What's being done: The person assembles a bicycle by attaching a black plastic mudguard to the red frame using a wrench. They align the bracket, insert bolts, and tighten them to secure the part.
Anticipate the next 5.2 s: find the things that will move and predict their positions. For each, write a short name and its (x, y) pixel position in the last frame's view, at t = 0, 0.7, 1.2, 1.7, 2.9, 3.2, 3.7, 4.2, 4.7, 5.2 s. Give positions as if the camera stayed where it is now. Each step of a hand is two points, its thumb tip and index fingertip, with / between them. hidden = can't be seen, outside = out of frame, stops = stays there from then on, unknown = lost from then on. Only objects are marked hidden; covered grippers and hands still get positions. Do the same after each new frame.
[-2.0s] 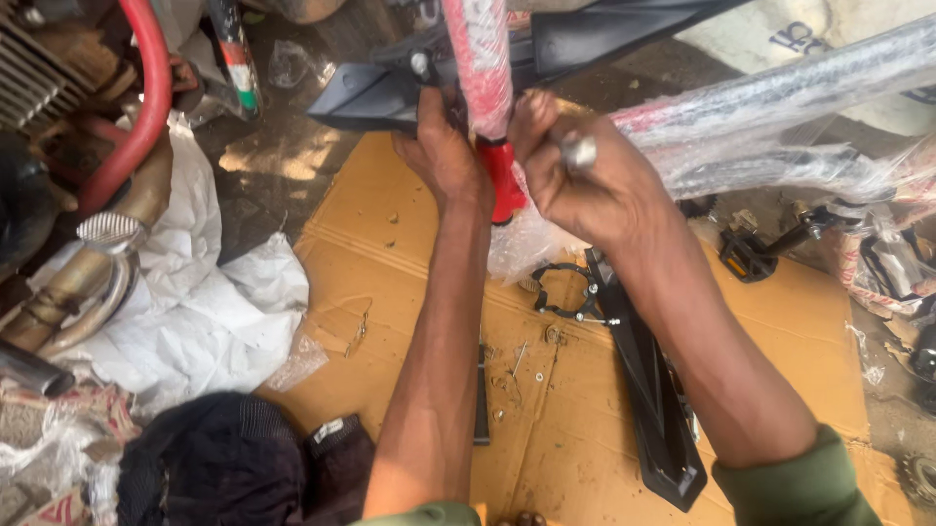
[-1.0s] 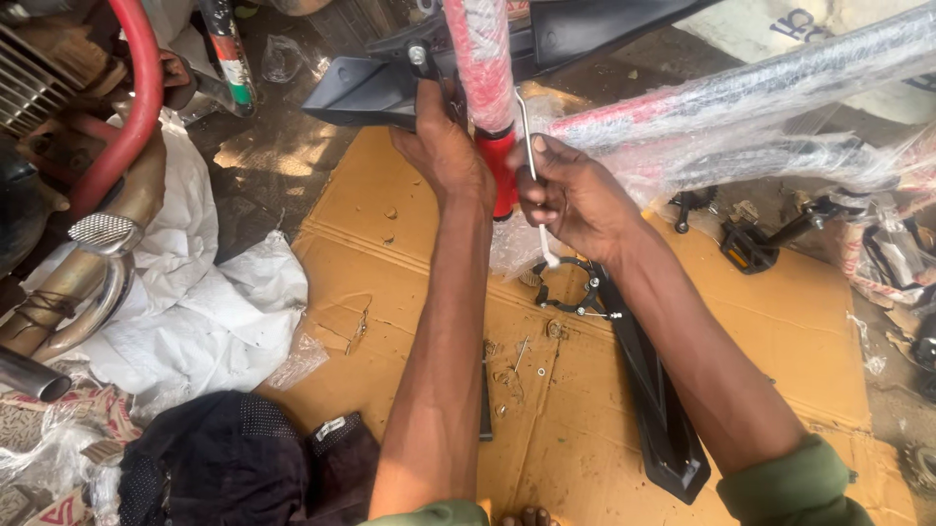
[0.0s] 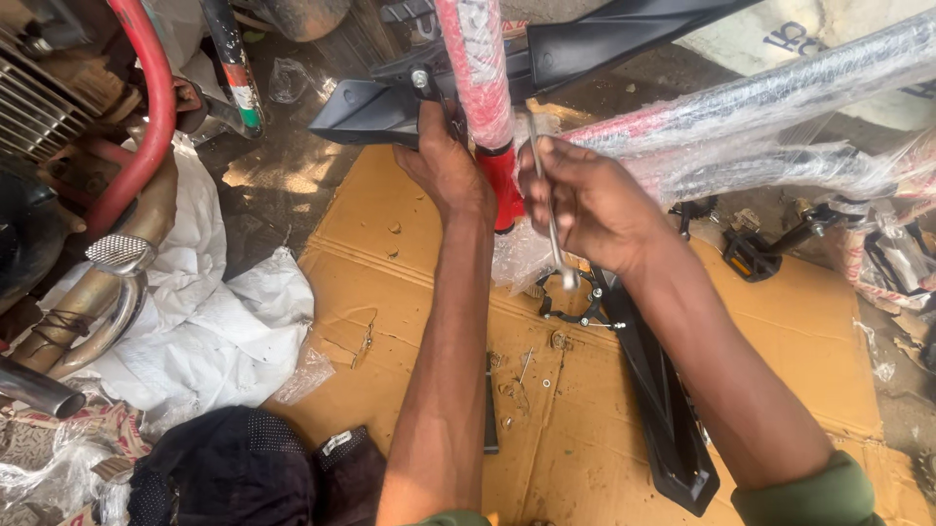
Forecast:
silver ring spanner: (546, 197) (544, 209) (564, 194) (536, 202) (544, 211) (548, 197) (568, 155) (544, 201) (559, 203) (568, 194)
right hand: (545, 150)/(531, 158) (538, 158)/(526, 172) (547, 139)/(535, 145) (534, 150)/(514, 152) (543, 175)/(535, 189) (548, 164)/(540, 179) (548, 134)/(541, 122) (538, 163)/(526, 171) (549, 154)/(540, 166) (553, 141)/(543, 149)

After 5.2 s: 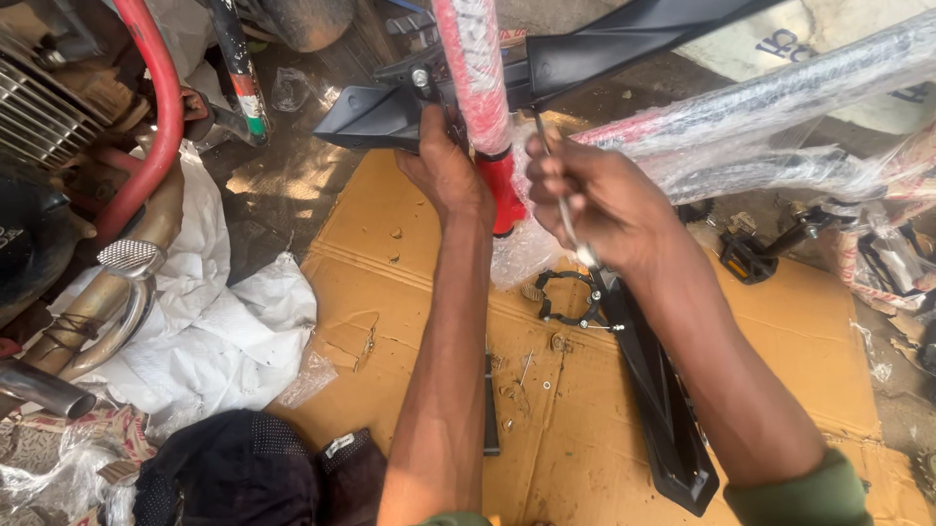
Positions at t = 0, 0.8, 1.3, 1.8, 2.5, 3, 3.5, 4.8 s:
silver ring spanner: (559, 193) (545, 202) (548, 204) (572, 192) (577, 230) (506, 407) stops
black plastic mudguard with bracket: (534, 69) (533, 69) (536, 69) (535, 68) (523, 105) hidden hidden hidden
left hand: (435, 107)/(430, 95) (435, 107)/(434, 96) (436, 110)/(434, 103) (437, 106)/(434, 94) (426, 107)/(436, 104) (393, 129)/(418, 143) (471, 376)/(493, 387) unknown
right hand: (546, 143)/(536, 151) (534, 156)/(525, 173) (545, 160)/(536, 177) (552, 145)/(547, 158) (571, 202)/(558, 218) (555, 426)/(556, 414) outside outside

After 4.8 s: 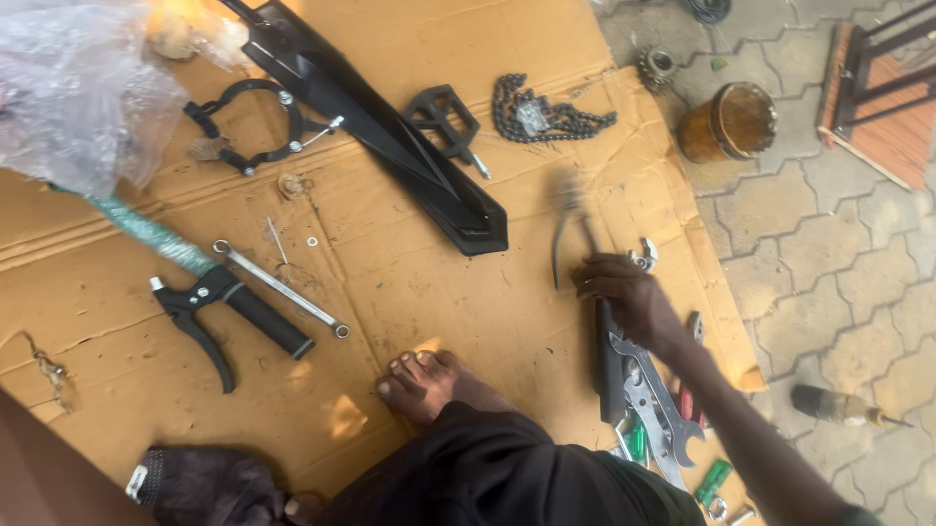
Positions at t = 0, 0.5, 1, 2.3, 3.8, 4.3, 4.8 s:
silver ring spanner: (281, 289) (281, 289) (281, 289) (281, 289) (281, 289) (281, 289) (234, 216)
metal pliers: (570, 226) (529, 213) stops
large dark open-ended wrench: (648, 406) hidden hidden hidden (252, 285) (256, 296) (256, 296)
right hand: (613, 291)/(589, 290) (647, 316)/(662, 292) unknown

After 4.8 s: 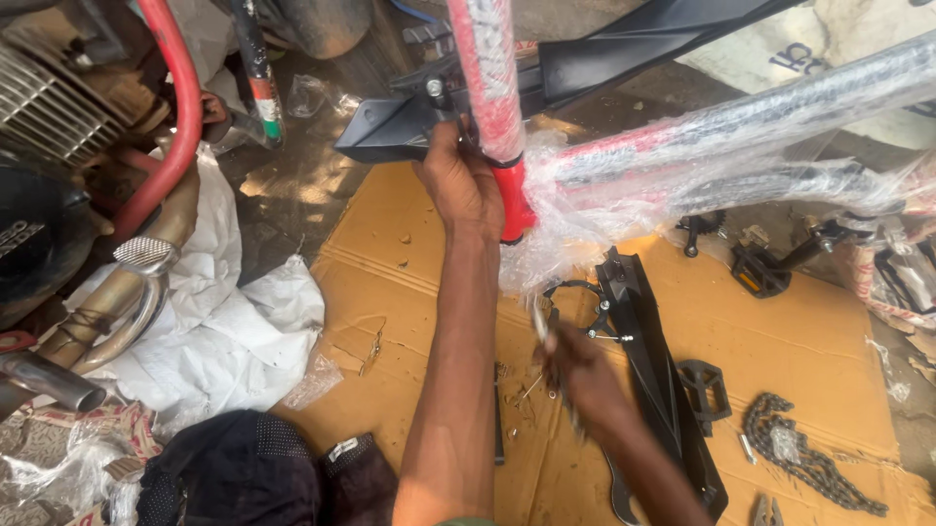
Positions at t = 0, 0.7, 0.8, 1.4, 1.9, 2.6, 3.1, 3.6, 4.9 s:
silver ring spanner: (557, 365) (531, 187) (548, 172) (538, 174) (594, 186) (539, 182) (589, 192) (554, 183) (561, 181)
right hand: (546, 342)/(539, 324) (526, 172)/(538, 123) (532, 159)/(531, 134) (540, 176)/(545, 120) (542, 154)/(540, 144) (539, 178)/(542, 122) (560, 153)/(566, 162) (545, 174)/(549, 132) (556, 181)/(561, 139)

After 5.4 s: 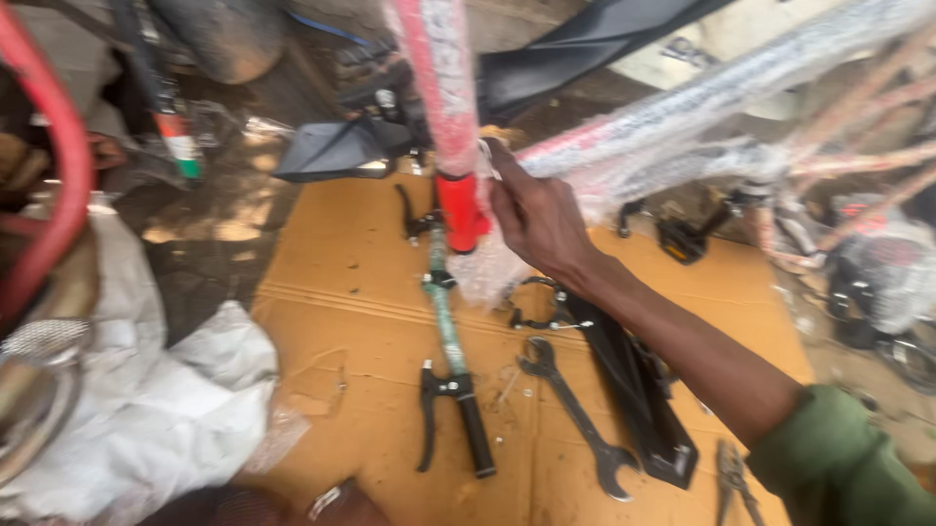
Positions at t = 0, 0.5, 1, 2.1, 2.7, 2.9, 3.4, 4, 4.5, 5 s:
silver ring spanner: (502, 183) (516, 188) (509, 192) (511, 190) (562, 199) (557, 212) (449, 114) (479, 248) (441, 234) (424, 234)
left hand: (319, 298)/(268, 296) (221, 349)/(194, 301) (372, 25)/(357, 39) (421, 6)/(400, 25) outside (405, 1)/outside (419, 8)/(413, 57) (439, 101)/(404, 21) (418, 98)/(404, 92) (421, 90)/(413, 77)
right hand: (492, 191)/(491, 134) (499, 179)/(487, 149) (503, 198)/(501, 147) (494, 187)/(485, 134) (520, 170)/(536, 177) (547, 215)/(549, 205) (427, 121)/(397, 49) (468, 250)/(463, 223) (426, 229)/(425, 191) (408, 233)/(410, 156)

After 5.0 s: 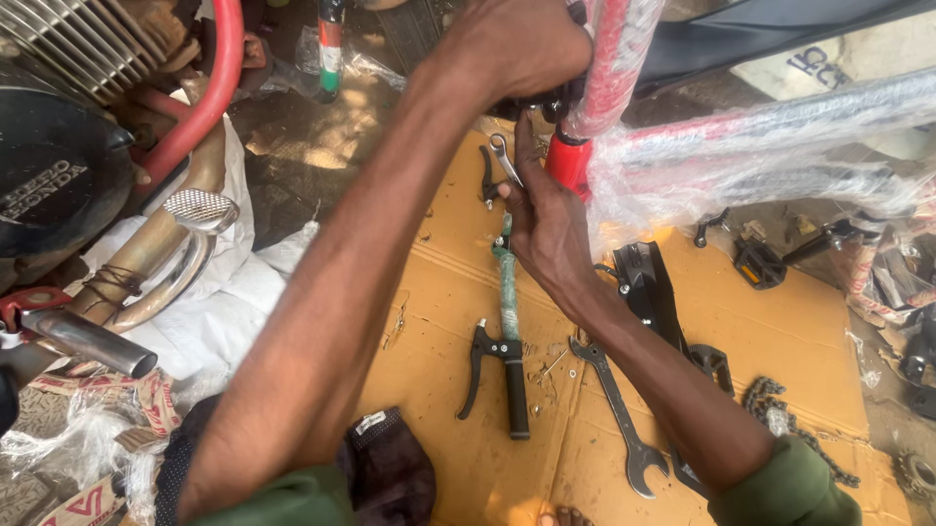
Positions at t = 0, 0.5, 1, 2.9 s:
silver ring spanner: (522, 193) (529, 202) (490, 207) (501, 218)
left hand: (562, 47)/(552, 34) (560, 33)/(550, 36) (562, 32)/(544, 62) (565, 28)/(532, 63)
right hand: (506, 189)/(530, 113) (519, 187)/(515, 183) (488, 159)/(489, 116) (496, 168)/(503, 114)

